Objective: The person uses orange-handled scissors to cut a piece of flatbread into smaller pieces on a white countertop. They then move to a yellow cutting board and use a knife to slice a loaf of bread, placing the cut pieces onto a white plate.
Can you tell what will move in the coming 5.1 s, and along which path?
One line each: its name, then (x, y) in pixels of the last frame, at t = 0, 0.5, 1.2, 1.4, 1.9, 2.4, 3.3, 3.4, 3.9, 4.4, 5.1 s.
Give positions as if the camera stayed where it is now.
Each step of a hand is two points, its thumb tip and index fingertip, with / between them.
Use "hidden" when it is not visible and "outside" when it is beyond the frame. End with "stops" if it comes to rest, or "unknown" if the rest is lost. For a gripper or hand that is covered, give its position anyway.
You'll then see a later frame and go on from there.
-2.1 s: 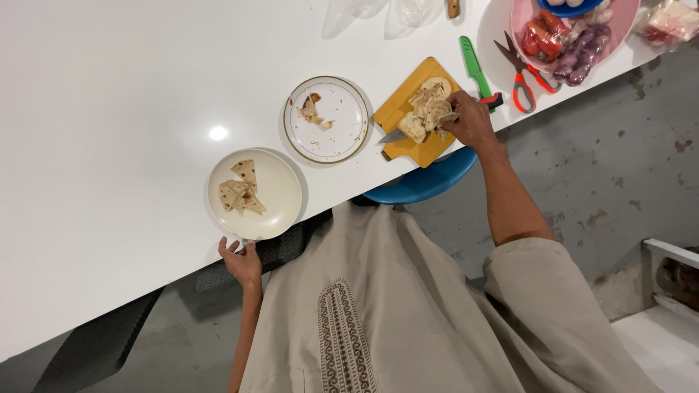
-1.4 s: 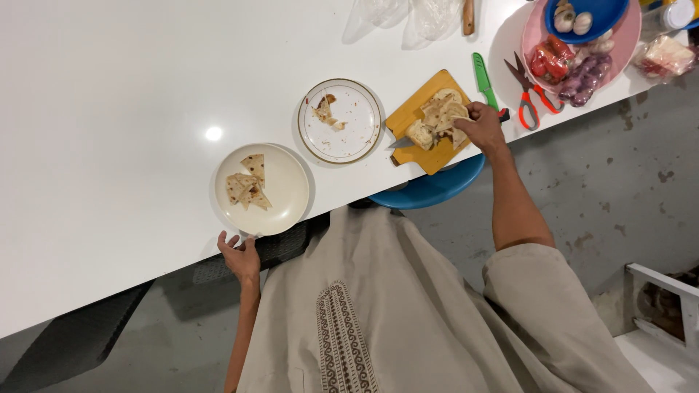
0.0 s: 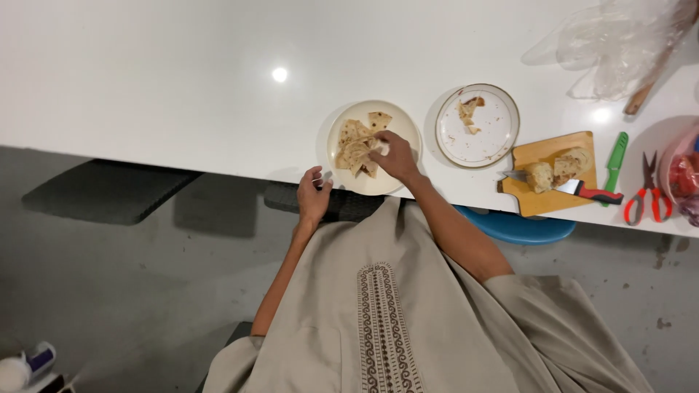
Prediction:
red and black handled knife: (568, 188) (568, 188) (568, 188) (568, 188) (568, 188) (568, 188) (584, 142) (583, 141) (587, 128) (596, 98) (578, 116)
chunk of bread loaf: (540, 177) (540, 177) (540, 177) (540, 177) (540, 177) (540, 177) (545, 135) (548, 130) (551, 125) (539, 117) (540, 105)
bunch of flatbread pieces: (360, 147) (345, 141) stops
flatbread piece: (567, 168) (560, 159) (517, 180) (396, 170) (345, 144) stops
left hand: (329, 182)/(319, 169) (324, 187)/(303, 174) (318, 198)/(296, 190) (322, 197)/(302, 186) (312, 192)/(299, 175) (416, 179)/(419, 160) (493, 162)/(494, 136) (498, 160)/(495, 135) (499, 154)/(490, 131) (491, 143)/(475, 141) (486, 137)/(471, 120)
right hand: (370, 155)/(378, 138) (542, 175)/(550, 158) (496, 176)/(503, 174) (395, 179)/(399, 177) (401, 203)/(403, 193) (537, 201)/(546, 186) (546, 173)/(544, 159) (545, 171)/(545, 159) (544, 181)/(551, 158) (531, 161)/(530, 143) (519, 172)/(515, 155)

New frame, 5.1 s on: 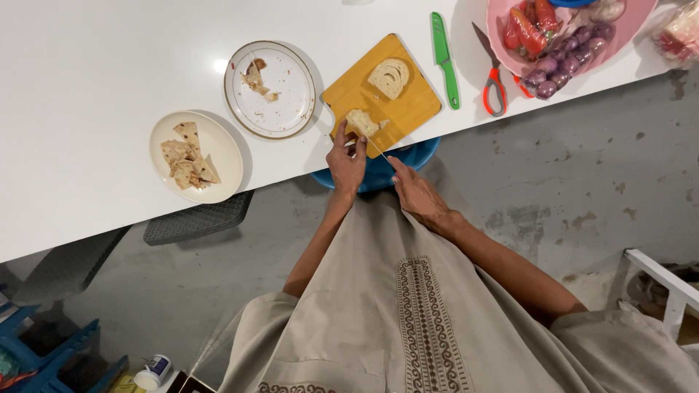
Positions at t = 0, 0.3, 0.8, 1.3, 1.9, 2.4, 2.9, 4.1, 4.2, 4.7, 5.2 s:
red and black handled knife: (378, 148) (380, 149) (382, 153) (390, 159) (389, 155) (384, 151) (383, 152) (375, 150) (376, 152) (397, 172) (398, 170)
chunk of bread loaf: (362, 123) (365, 124) (371, 130) (377, 132) (373, 127) (373, 128) (372, 132) (362, 129) (363, 131) (356, 131) (355, 132)
left hand: (362, 138)/(345, 119) (367, 139)/(350, 116) (375, 146)/(357, 118) (377, 148)/(360, 120) (374, 142)/(359, 119) (375, 145)/(359, 121) (374, 145)/(361, 122) (365, 142)/(349, 121) (364, 142)/(348, 122) (360, 136)/(345, 118) (359, 137)/(345, 120)
right hand: (396, 179)/(393, 157) (398, 181)/(397, 158) (400, 187)/(399, 164) (401, 191)/(404, 167) (401, 195)/(405, 169) (397, 186)/(399, 162) (399, 184)/(400, 161) (398, 190)/(398, 173) (399, 191)/(398, 173) (412, 204)/(416, 196) (412, 198)/(416, 193)

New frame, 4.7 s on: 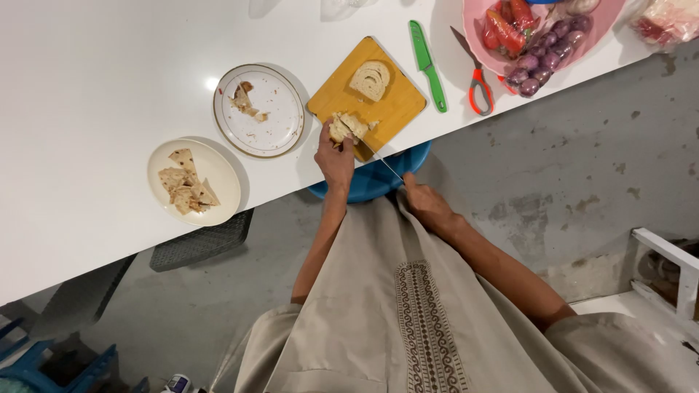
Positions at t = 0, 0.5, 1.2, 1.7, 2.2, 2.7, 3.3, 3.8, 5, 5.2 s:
red and black handled knife: (387, 165) (386, 162) (371, 134) (426, 131) (470, 156) (460, 161) (466, 158) (466, 158) stops
chunk of bread loaf: (340, 130) (339, 132) (331, 139) (364, 139) (425, 109) (384, 102) stops
small bread slice: (356, 124) (356, 124) (356, 124) (356, 124) (356, 124) (367, 147) (279, 109) (250, 100) stops
left hand: (348, 133)/(330, 118) (346, 134)/(330, 119) (334, 139)/(317, 120) (353, 126)/(349, 108) (406, 96)/(409, 71) (356, 141)/(370, 121) (293, 107)/(285, 95) (298, 102)/(290, 88) (383, 128)/(384, 120) (328, 121)/(331, 109)
right hand: (408, 194)/(411, 186) (407, 188)/(411, 183) (396, 168)/(399, 160) (445, 171)/(448, 154) (473, 190)/(476, 179) (467, 192)/(471, 180) (469, 190)/(475, 178) (469, 190)/(476, 179) (476, 194)/(481, 185) (474, 194)/(480, 185)

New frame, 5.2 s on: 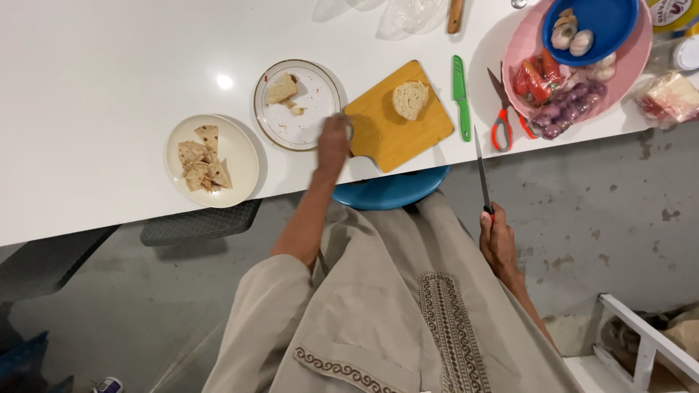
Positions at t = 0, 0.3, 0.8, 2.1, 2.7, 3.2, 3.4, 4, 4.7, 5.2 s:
red and black handled knife: (483, 181) (482, 180) (488, 178) (484, 186) (484, 190) (481, 192) (485, 193) (498, 202) (493, 193) (427, 163)
left hand: (346, 132)/(351, 120) (316, 118)/(314, 103) (383, 141)/(380, 112) (362, 116)/(363, 112) (369, 148)/(364, 139) (382, 143)/(381, 138) (373, 147)/(373, 130) (377, 134)/(380, 131) (376, 126)/(378, 123) (296, 112)/(286, 97)
right hand: (485, 214)/(490, 206) (484, 214)/(490, 206) (488, 212)/(493, 205) (487, 218)/(492, 210) (486, 219)/(491, 211) (485, 225)/(490, 217) (486, 224)/(492, 217) (496, 235)/(503, 227) (492, 225)/(499, 217) (441, 191)/(448, 175)

